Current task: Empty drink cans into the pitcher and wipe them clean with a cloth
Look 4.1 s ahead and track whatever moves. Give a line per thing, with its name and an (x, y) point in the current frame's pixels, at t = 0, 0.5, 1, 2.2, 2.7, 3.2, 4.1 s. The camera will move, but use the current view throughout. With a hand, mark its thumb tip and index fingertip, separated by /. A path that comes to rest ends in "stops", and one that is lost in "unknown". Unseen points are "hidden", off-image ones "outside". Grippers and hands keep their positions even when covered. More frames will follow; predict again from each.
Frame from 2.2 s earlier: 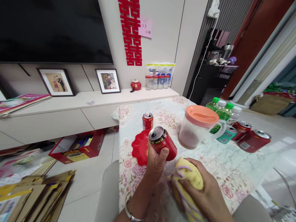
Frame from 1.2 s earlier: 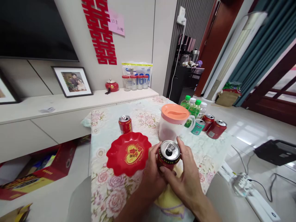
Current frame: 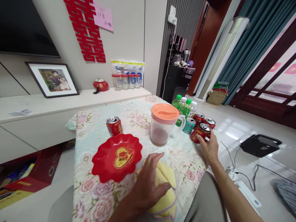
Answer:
red and gold drink can: (114, 126) (114, 126) (114, 126) (114, 126) (111, 124) (117, 147) (118, 145)
left hand: (165, 184)/(164, 155) (164, 186)/(165, 157) (164, 186)/(166, 159) (120, 131)/(102, 116) (118, 128)/(110, 117) (122, 152)/(116, 139) (120, 153)/(119, 138)
right hand: (198, 134)/(207, 128) (197, 136)/(201, 134) (196, 136)/(201, 134) unknown

